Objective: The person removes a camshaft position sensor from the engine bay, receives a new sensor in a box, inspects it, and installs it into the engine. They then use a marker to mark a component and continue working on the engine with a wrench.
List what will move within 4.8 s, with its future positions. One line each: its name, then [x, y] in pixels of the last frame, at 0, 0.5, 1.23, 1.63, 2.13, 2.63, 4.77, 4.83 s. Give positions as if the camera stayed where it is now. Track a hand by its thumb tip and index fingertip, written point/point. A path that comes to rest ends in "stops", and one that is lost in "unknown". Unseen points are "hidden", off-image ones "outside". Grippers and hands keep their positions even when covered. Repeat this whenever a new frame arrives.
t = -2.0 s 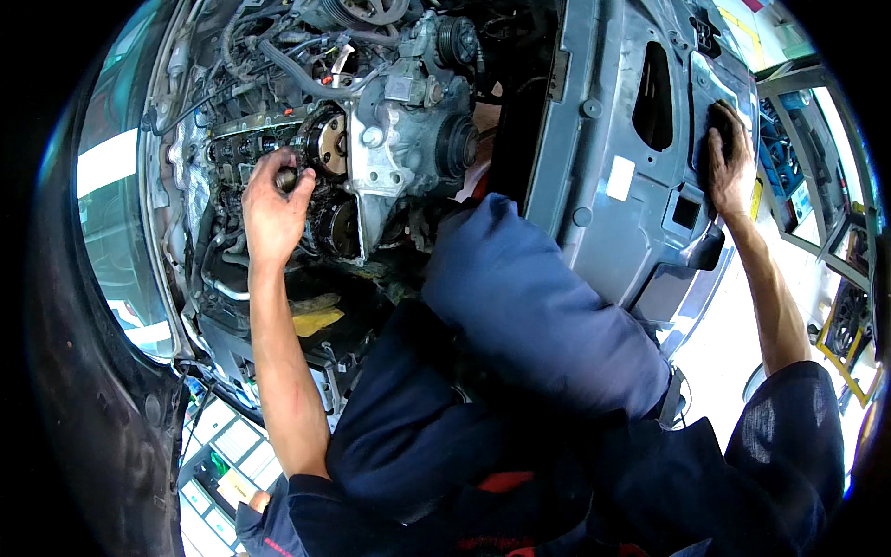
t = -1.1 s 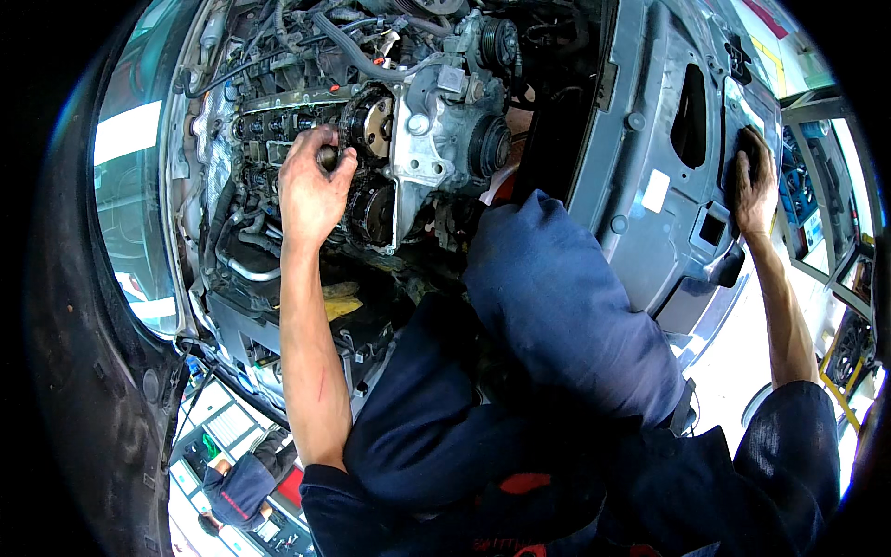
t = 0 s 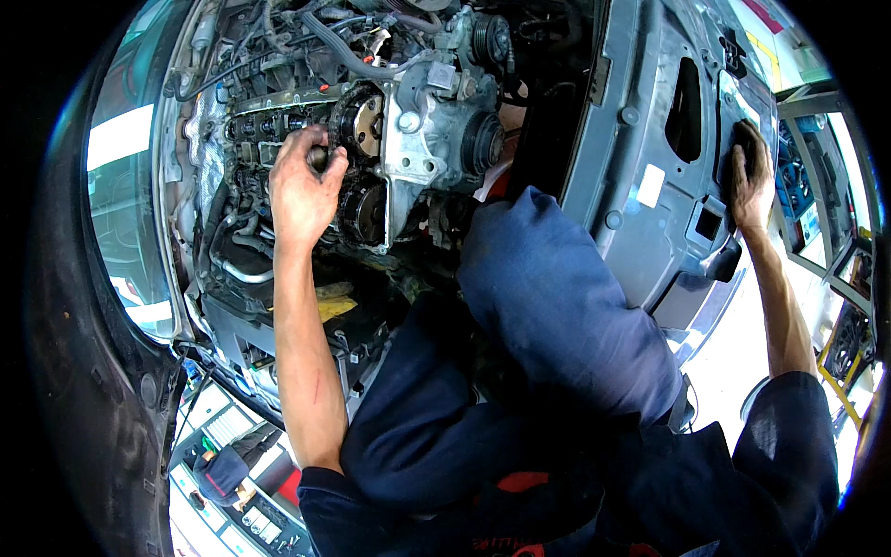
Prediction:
left hand: [339, 149]/[322, 133] [338, 149]/[324, 132] [344, 144]/[326, 126] [346, 145]/[327, 125] [346, 145]/[325, 128] [344, 145]/[326, 125] [377, 140]/[350, 128] [380, 138]/[352, 122]

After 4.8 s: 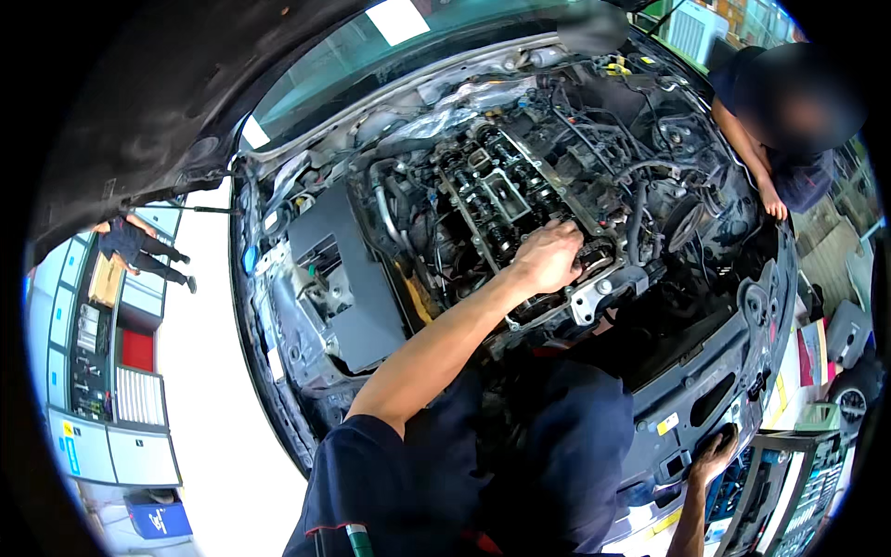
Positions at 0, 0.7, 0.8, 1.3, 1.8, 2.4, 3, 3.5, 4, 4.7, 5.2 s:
small black flashlight with green end: [316, 278] [316, 278] [316, 278] [316, 278] [316, 278] [316, 278] [316, 278] [316, 278] [316, 278] [318, 274] [330, 251]
left hand: [577, 270]/[573, 243] [580, 268]/[578, 242] [580, 268]/[577, 243] [580, 267]/[577, 244] [581, 271]/[577, 243] [579, 270]/[576, 241] [581, 268]/[577, 244] [587, 269]/[587, 239] [368, 251]/[356, 245] [332, 275]/[324, 269] [352, 243]/[344, 242]

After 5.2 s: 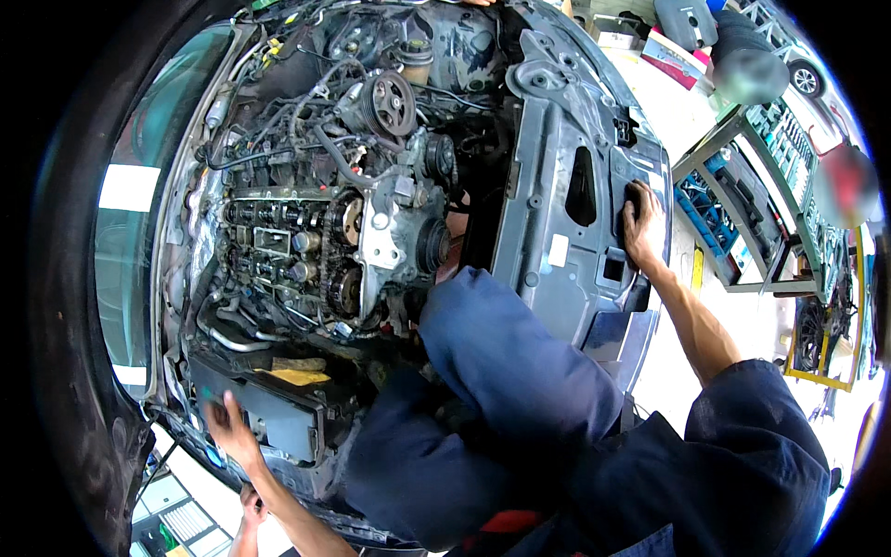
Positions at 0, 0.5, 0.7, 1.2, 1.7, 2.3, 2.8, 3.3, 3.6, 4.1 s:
small black flashlight with green end: [219, 414] [453, 271] [496, 293] [533, 287] [531, 267] [539, 298] [550, 289] [553, 301] [551, 294] [561, 314]
left hand: [225, 393]/[224, 396] [455, 279]/[445, 277] [499, 299]/[495, 315] [527, 283]/[543, 308] [515, 257]/[537, 285] [518, 287]/[549, 301] [532, 274]/[554, 297] [539, 287]/[552, 314] [533, 295]/[554, 302] [575, 333]/[560, 311]

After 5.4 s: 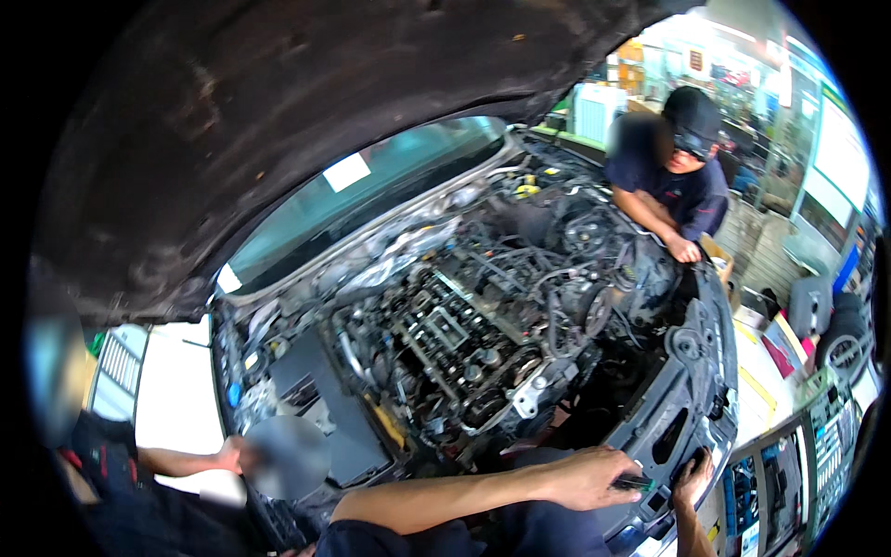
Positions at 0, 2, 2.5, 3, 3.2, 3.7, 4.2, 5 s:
small black flashlight with green end: [632, 483] [642, 446] [642, 444] [644, 448] [641, 453] [650, 448] [645, 450] [638, 469]
left hand: [635, 496]/[633, 477] [649, 474]/[642, 457] [650, 472]/[641, 456] [650, 473]/[644, 456] [634, 482]/[626, 467] [650, 473]/[643, 455] [645, 477]/[632, 459] [629, 486]/[628, 468]

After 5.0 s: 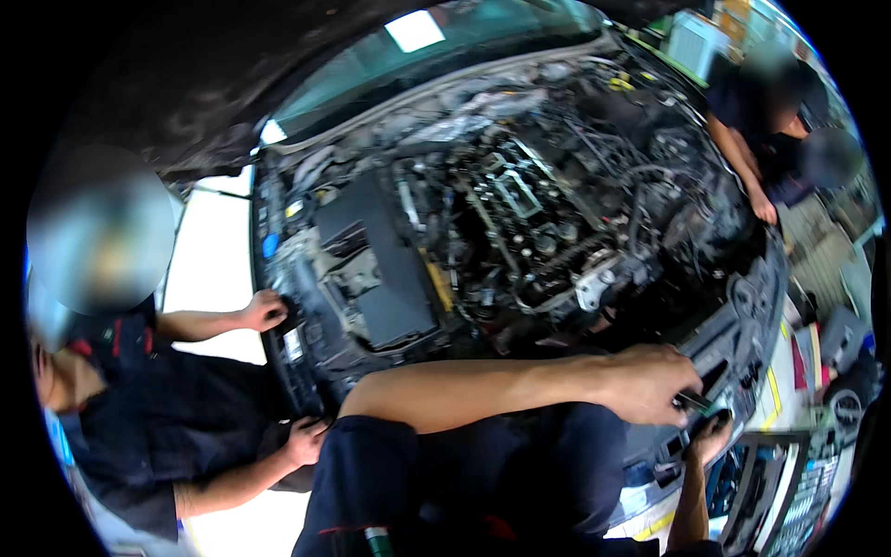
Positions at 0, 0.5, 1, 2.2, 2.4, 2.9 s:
small black flashlight with green end: [693, 404] [435, 227] [444, 246] [630, 333] [637, 349] hidden
left hand: [682, 420]/[682, 399] [440, 233]/[433, 222] [449, 238]/[442, 234] [638, 342]/[625, 345] [650, 348]/[636, 354] [605, 369]/[588, 365]
right hand: [716, 416]/[725, 410] [729, 399]/[744, 392] [735, 388]/[738, 393] [690, 360]/[708, 378] [689, 361]/[707, 378] [685, 366]/[705, 377]

